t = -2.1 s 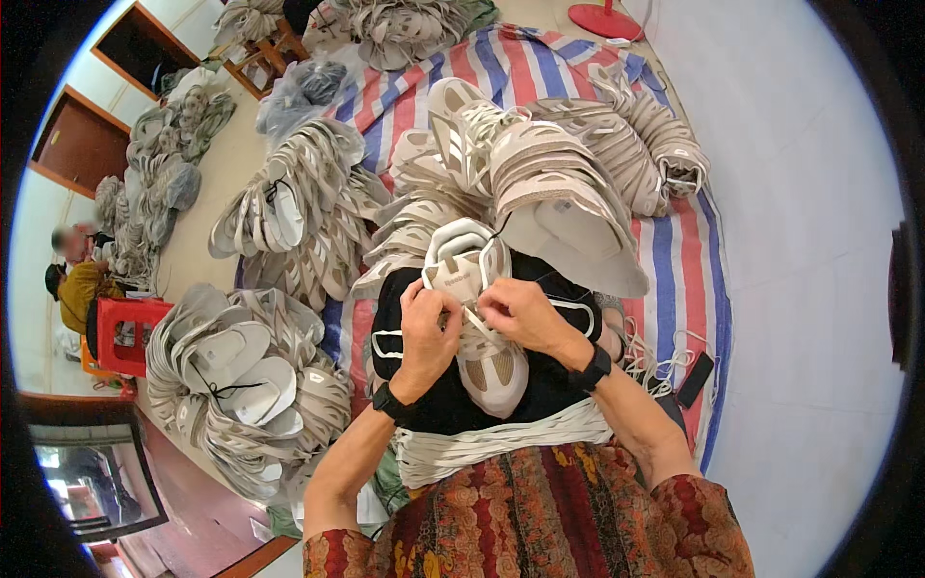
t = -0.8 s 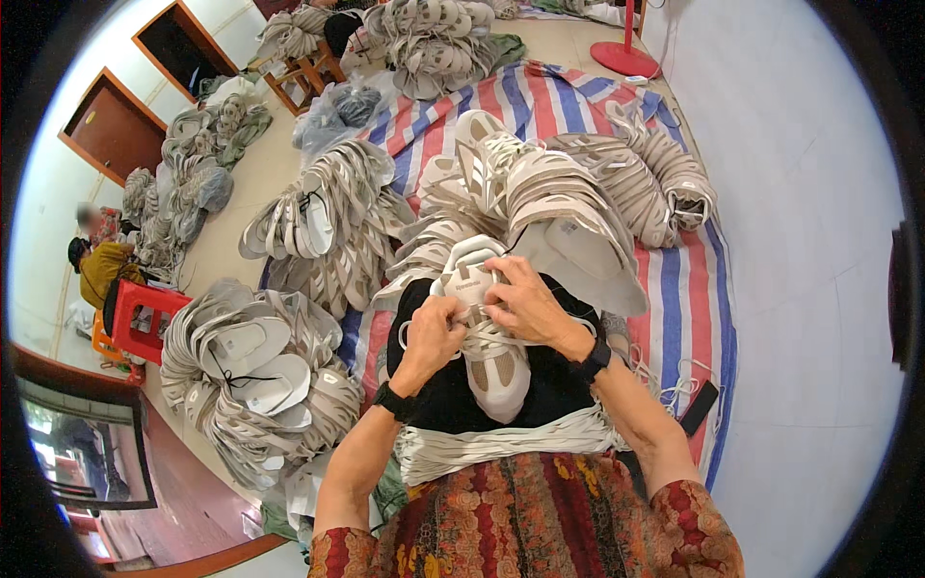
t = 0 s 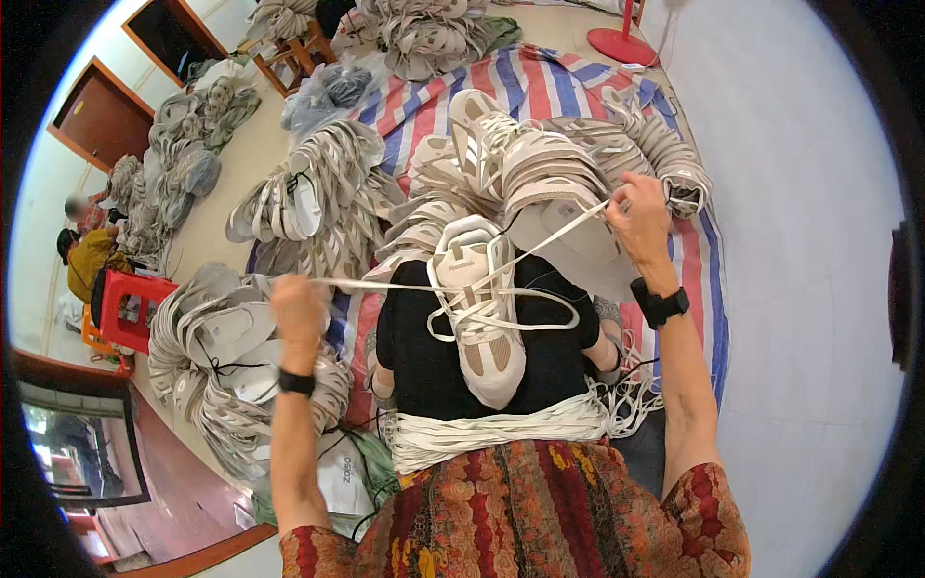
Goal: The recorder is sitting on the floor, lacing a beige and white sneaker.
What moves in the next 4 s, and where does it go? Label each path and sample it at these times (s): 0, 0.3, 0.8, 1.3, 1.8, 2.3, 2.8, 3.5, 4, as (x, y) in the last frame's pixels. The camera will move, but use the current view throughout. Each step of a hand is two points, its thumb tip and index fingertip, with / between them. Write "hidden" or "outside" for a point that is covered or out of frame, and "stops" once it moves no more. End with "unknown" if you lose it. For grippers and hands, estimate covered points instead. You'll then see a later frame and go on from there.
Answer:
left hand: (317, 293)/(312, 298) (350, 315)/(345, 305) (429, 291)/(423, 283) (405, 289)/(396, 283) (324, 297)/(314, 295) (449, 310)/(445, 308) (456, 305)/(444, 304) (440, 291)/(444, 280) (449, 302)/(450, 289)
right hand: (614, 205)/(618, 201) (603, 264)/(603, 250) (547, 347)/(544, 346) (543, 289)/(554, 301) (507, 285)/(499, 269) (580, 259)/(578, 248) (519, 290)/(518, 279) (510, 264)/(516, 281) (502, 280)/(509, 284)

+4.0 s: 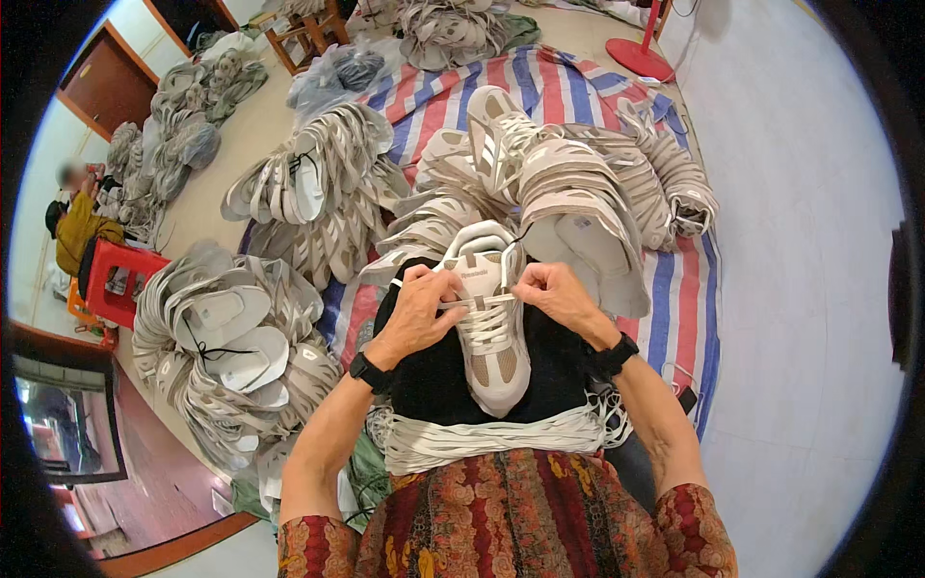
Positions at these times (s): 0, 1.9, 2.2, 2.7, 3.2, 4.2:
left hand: (457, 305)/(459, 292) (465, 265)/(470, 265) (501, 274)/(506, 274) (440, 296)/(442, 295) (457, 306)/(459, 312) (433, 335)/(424, 327)
right hand: (513, 288)/(519, 292) (521, 292)/(519, 298) (520, 289)/(522, 288) (469, 289)/(466, 283) (476, 305)/(471, 294) (511, 277)/(500, 261)

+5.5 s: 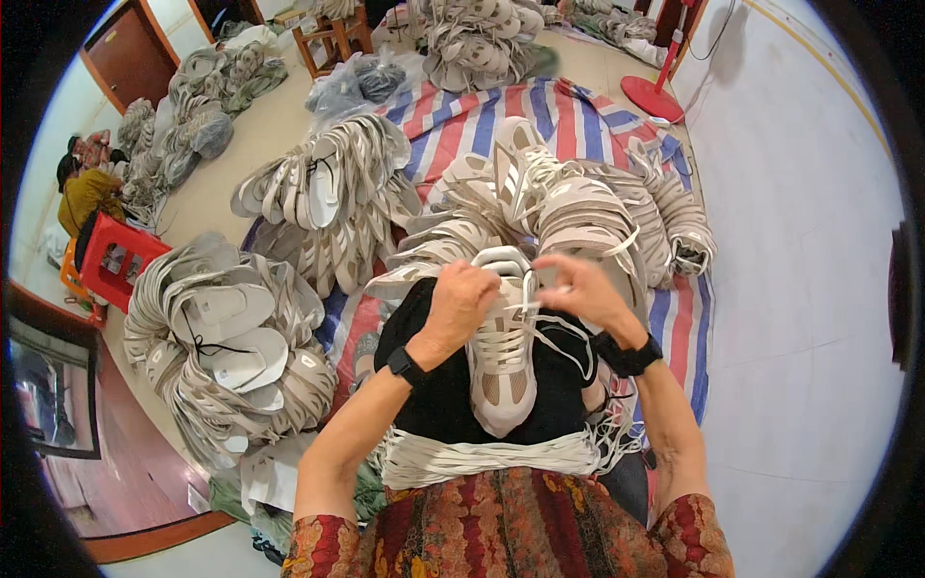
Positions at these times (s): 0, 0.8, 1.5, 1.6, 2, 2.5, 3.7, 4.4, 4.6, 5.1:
left hand: (493, 291)/(494, 284) (467, 307)/(462, 304) (441, 310)/(437, 297) (449, 313)/(445, 305) (451, 317)/(445, 308) (434, 312)/(426, 307) (244, 370)/(245, 365) (346, 287)/(348, 271) (454, 282)/(460, 278) (513, 290)/(516, 295)
right hand: (540, 294)/(534, 267) (533, 317)/(523, 296) (536, 364)/(538, 335) (535, 366)/(537, 344) (536, 333)/(536, 322) (547, 321)/(554, 316) (759, 264)/(758, 265) (570, 327)/(560, 320) (539, 315)/(532, 317) (530, 313)/(528, 313)

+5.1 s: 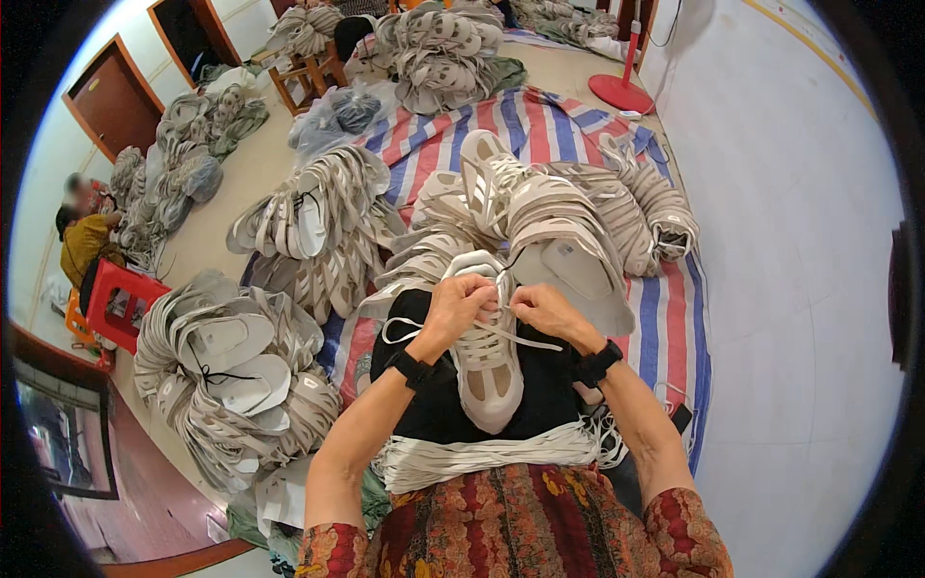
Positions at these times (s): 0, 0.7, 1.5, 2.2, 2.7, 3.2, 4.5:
left hand: (490, 288)/(495, 293) (446, 325)/(451, 333) (448, 321)/(443, 320) (437, 298)/(434, 290) (499, 307)/(497, 304) (349, 299)/(348, 297) (349, 367)/(352, 363)
right hand: (511, 308)/(511, 310) (464, 311)/(465, 306) (467, 311)/(466, 308) (501, 299)/(492, 284) (512, 308)/(502, 285) (505, 303)/(505, 291) (651, 258)/(645, 251)

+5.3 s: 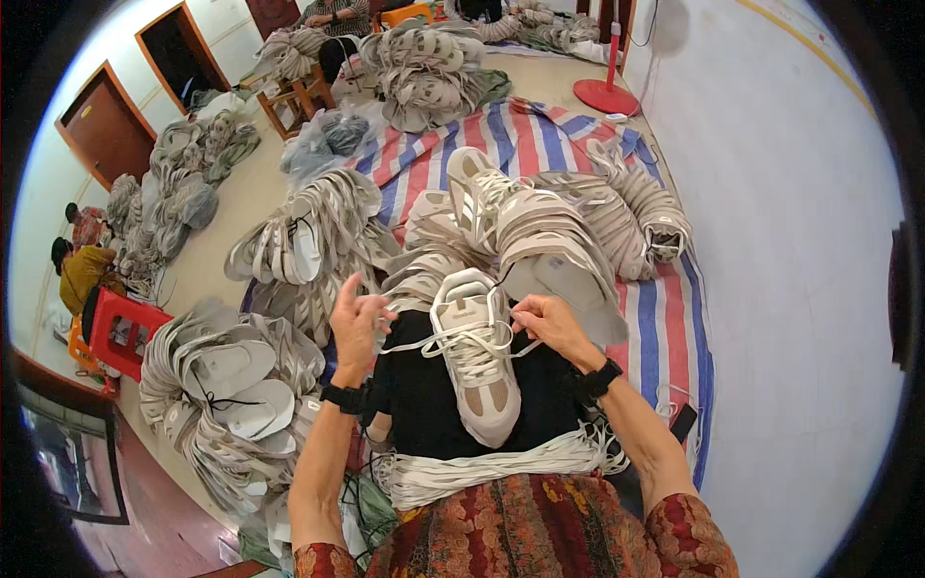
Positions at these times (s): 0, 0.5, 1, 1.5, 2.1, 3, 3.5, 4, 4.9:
left hand: (374, 297)/(380, 290) (480, 298)/(486, 303) (486, 300)/(492, 303) (432, 334)/(435, 339) (439, 330)/(437, 329) (483, 323)/(484, 321) (487, 314)/(486, 312) (368, 311)/(366, 309) (414, 346)/(397, 313)
right hand: (520, 314)/(514, 312) (509, 315)/(508, 319) (503, 317)/(508, 319) (457, 323)/(455, 321) (455, 330)/(451, 324) (511, 317)/(512, 306) (503, 311)/(504, 308) (508, 330)/(497, 318) (483, 331)/(495, 314)

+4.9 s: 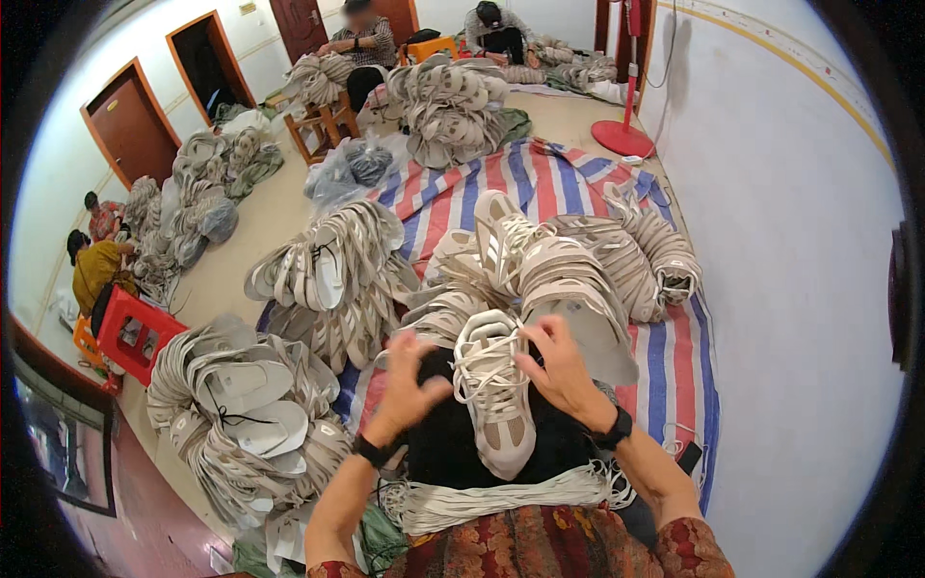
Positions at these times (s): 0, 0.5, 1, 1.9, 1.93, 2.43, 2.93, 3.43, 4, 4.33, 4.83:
beige and white sneaker upper: (494, 393) (505, 373) (520, 387) (556, 357) (561, 352) hidden hidden hidden hidden hidden hidden
white shoelace: (491, 374) (530, 359) (540, 368) hidden hidden hidden hidden hidden hidden hidden hidden
nested stack of laced sneaker uppers: (562, 280) (562, 280) (572, 286) (564, 284) (568, 286) (573, 289) (570, 285) (584, 277) (581, 275) (580, 276) (585, 291)
beige and white sneaker upper: hidden (476, 405) (476, 405) (476, 405) (476, 405) (492, 396) (487, 403) (478, 421) (507, 401) (494, 399) (498, 391)
left hand: (439, 380)/(425, 348) (479, 272)/(462, 243) (538, 298)/(522, 281) (529, 297)/(509, 299) (531, 298)/(511, 300) (481, 357)/(482, 331) (475, 360)/(476, 341) (455, 374)/(470, 353) (501, 352)/(503, 331) (480, 341)/(485, 322) (467, 328)/(466, 326)
right hand: (508, 369)/(520, 353) (506, 317)/(517, 328) (524, 352)/(537, 361) (571, 354)/(574, 340) (568, 371)/(570, 350) (598, 332)/(606, 318) (556, 297)/(562, 271) (549, 313)/(544, 295) (578, 296)/(576, 293) (566, 315)/(567, 303) (543, 401)/(547, 380)

